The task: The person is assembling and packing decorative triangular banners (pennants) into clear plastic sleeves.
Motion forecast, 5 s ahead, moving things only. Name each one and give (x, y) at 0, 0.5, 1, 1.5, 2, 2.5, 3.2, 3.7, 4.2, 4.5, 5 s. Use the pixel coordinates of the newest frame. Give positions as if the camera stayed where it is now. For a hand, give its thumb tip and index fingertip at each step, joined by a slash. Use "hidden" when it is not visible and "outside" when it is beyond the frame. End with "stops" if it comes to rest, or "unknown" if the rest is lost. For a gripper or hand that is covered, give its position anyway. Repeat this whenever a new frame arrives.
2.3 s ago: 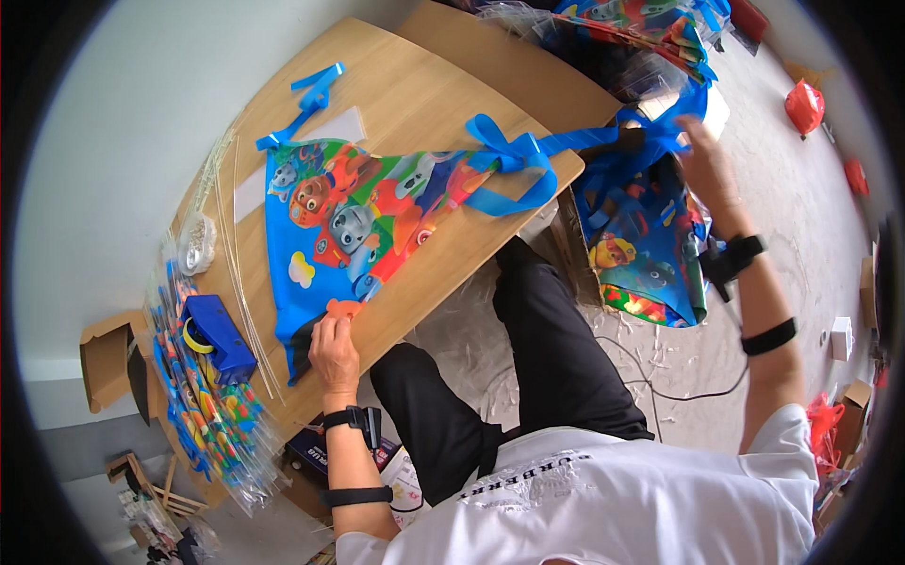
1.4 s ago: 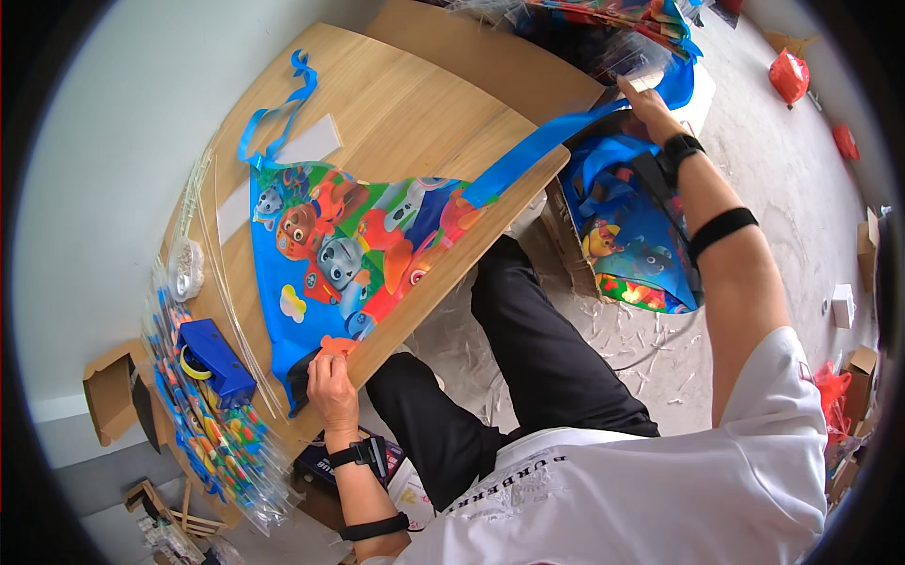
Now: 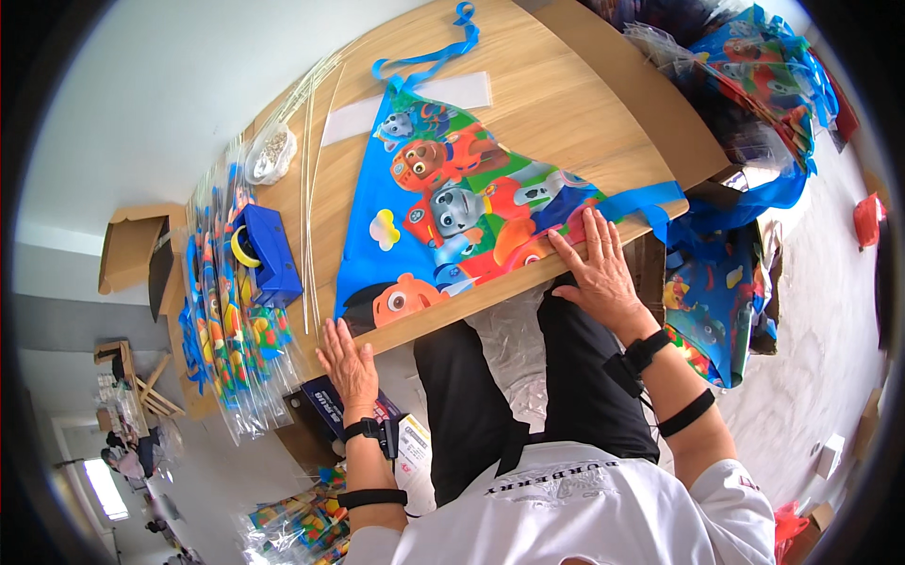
triangular cartoon banner with blue ribbons: (452, 201) (449, 199) (451, 195) (449, 195) (450, 192) (469, 192) (483, 191) (485, 191) (499, 190) (516, 193) (460, 194)
left hand: (366, 343)/(338, 319) (356, 320)/(328, 300) (406, 300)/(396, 268) (420, 270)/(390, 235) (413, 267)/(383, 234) (556, 220)/(559, 186) (604, 225)/(614, 201) (608, 206)/(618, 176) (642, 145)/(642, 144) (507, 45)/(524, 46) (251, 256)/(226, 246)
right hand: (559, 291)/(553, 231) (556, 294)/(558, 228) (492, 318)/(476, 258) (463, 309)/(456, 257) (520, 278)/(539, 219) (536, 275)/(568, 214) (545, 269)/(563, 220) (540, 271)/(560, 219) (530, 266)/(562, 214) (530, 274)/(562, 214) (534, 276)/(569, 219)

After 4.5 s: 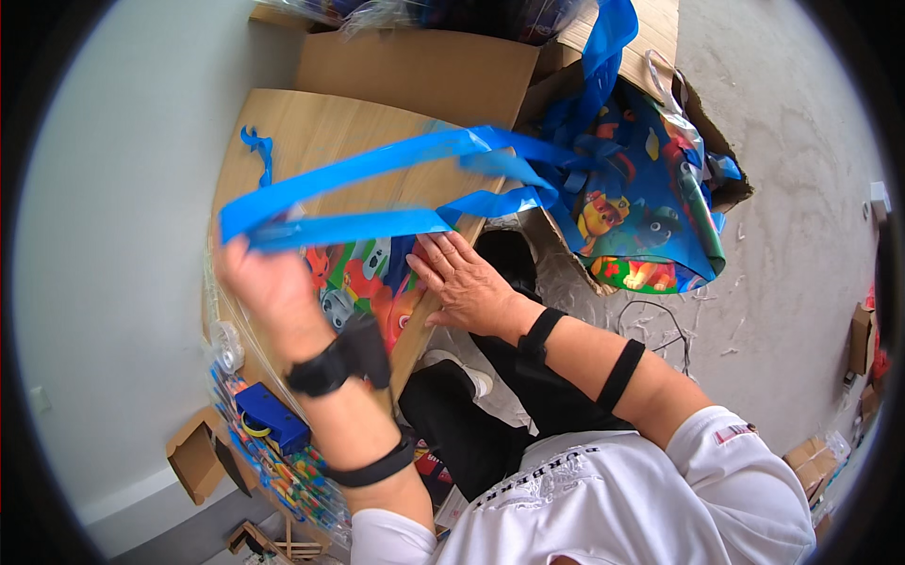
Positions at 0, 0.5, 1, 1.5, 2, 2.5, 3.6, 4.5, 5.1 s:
left hand: (230, 217)/(241, 199) (257, 431)/(239, 436) (405, 167)/(396, 159) (229, 307)/(230, 297) (332, 331)/(317, 275) (441, 190)/(410, 169) (258, 470)/(240, 460) (277, 490)/(279, 494) (435, 203)/(405, 197)
right hand: (428, 322)/(413, 255) (432, 320)/(422, 254) (431, 322)/(420, 257) (433, 321)/(424, 253) (435, 320)/(422, 252) (437, 318)/(423, 257) (442, 302)/(425, 241) (438, 315)/(431, 254) (441, 314)/(423, 255)

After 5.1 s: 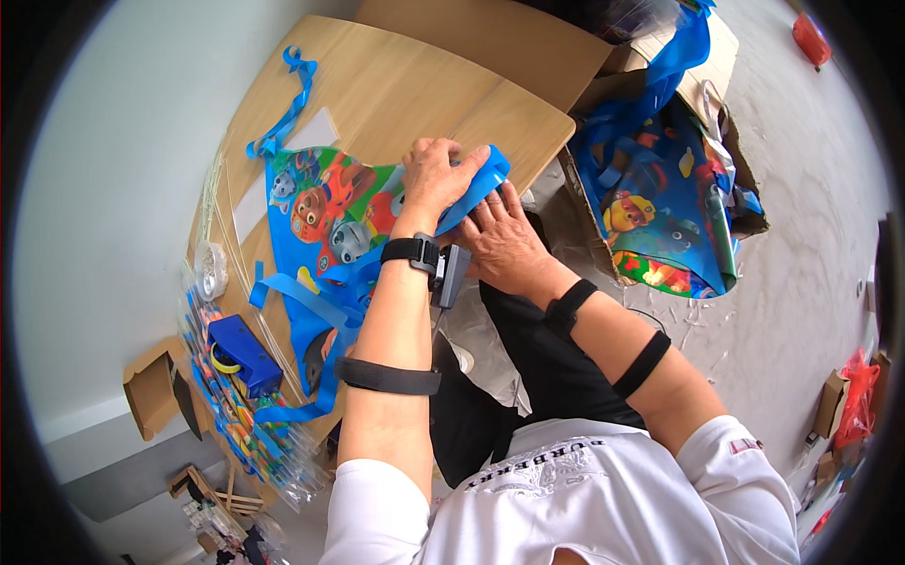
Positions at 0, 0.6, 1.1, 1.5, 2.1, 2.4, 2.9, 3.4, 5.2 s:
left hand: (483, 156)/(450, 145) (493, 219)/(451, 217) (479, 254)/(469, 257) (424, 251)/(416, 264) (429, 249)/(421, 255) (375, 312)/(358, 311) (298, 386)/(295, 375) (312, 365)/(301, 347) (325, 402)/(322, 396)
right hand: (460, 269)/(458, 204) (453, 270)/(448, 202) (458, 268)/(451, 200) (453, 269)/(456, 199) (474, 225)/(475, 175) (473, 231)/(471, 171) (484, 222)/(476, 165) unknown

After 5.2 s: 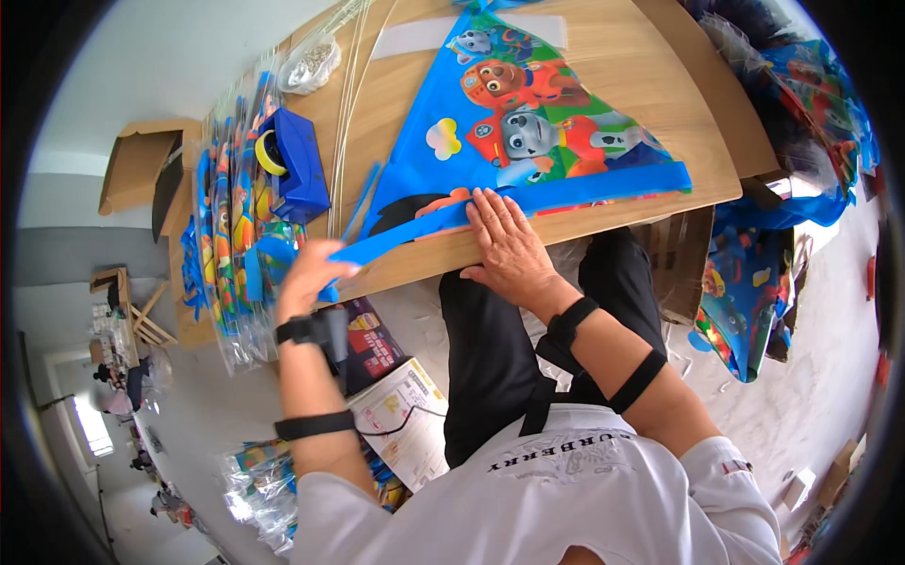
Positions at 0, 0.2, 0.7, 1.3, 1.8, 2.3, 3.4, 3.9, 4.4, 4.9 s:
left hand: (351, 266)/(347, 258) (250, 271)/(251, 253) (604, 18)/(600, 2) (461, 207)/(458, 196) (456, 206)/(449, 204) (445, 211)/(437, 207) (441, 210)/(434, 208) (440, 210)/(432, 206) (666, 174)/(660, 146) (665, 162)/(662, 142)
right hand: (461, 270)/(470, 203) (462, 272)/(465, 202) (469, 258)/(459, 216) (474, 250)/(464, 206) (483, 258)/(469, 216) (584, 146)/(579, 128) (719, 151)/(737, 135) (579, 231)/(598, 171) (572, 228)/(583, 178) (575, 219)/(580, 174)

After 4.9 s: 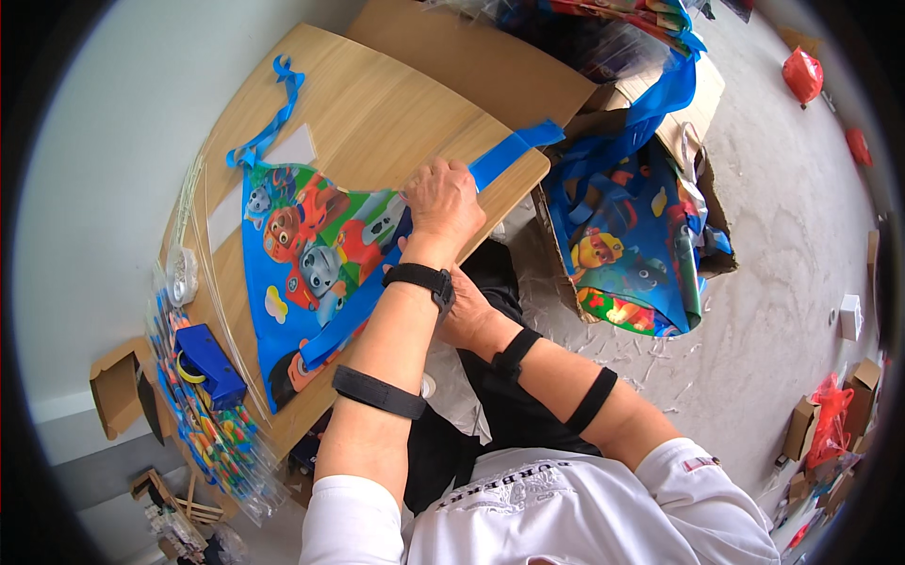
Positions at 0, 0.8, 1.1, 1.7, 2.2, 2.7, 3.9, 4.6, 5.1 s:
left hand: (464, 194)/(452, 176) (321, 320)/(294, 274) (328, 337)/(308, 305) (317, 348)/(316, 335) (372, 343)/(334, 313) (372, 345)/(337, 316) (301, 329)/(300, 324) (307, 309)/(302, 311) (329, 302)/(308, 273)
right hand: (409, 307)/(386, 270) (429, 318)/(402, 261) (437, 313)/(411, 266) (441, 305)/(410, 265) (444, 298)/(412, 264) (425, 295)/(400, 257) (407, 207)/(422, 198) (410, 205)/(419, 195) (411, 211)/(428, 200)

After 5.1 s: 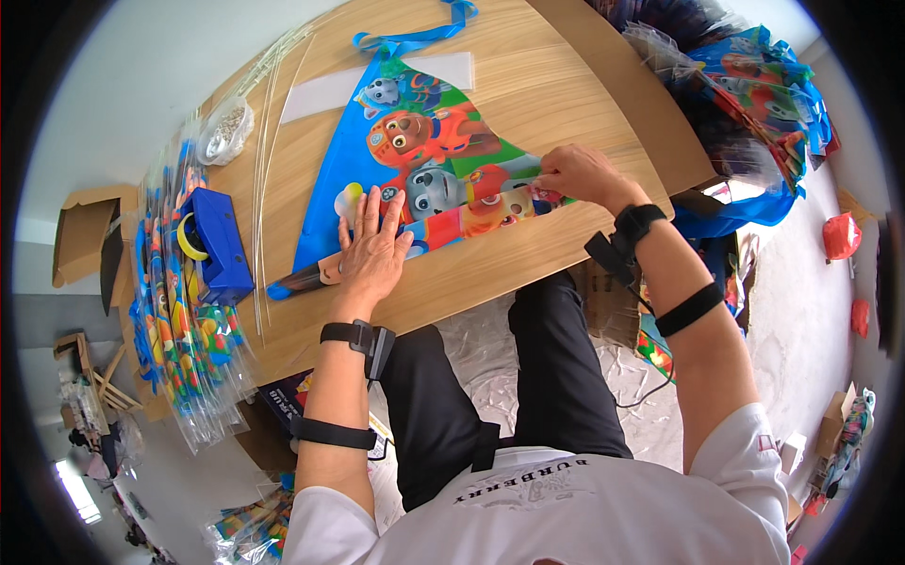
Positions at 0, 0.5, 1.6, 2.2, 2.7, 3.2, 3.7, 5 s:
thin pale stick: hidden hidden (249, 185) (415, 236) (439, 221) (441, 224) (426, 229) (430, 233)
left hand: (408, 233)/(400, 193) (412, 233)/(402, 191) (239, 202)/(239, 193) (352, 259)/(358, 254) (356, 253)/(361, 250) (373, 244)/(380, 243) (365, 249)/(371, 247) (211, 293)/(205, 301)
right hand: (542, 188)/(558, 187) (578, 168)/(600, 133) (457, 283)/(451, 227) (455, 279)/(450, 226) (441, 285)/(444, 229) (458, 282)/(456, 220) stops

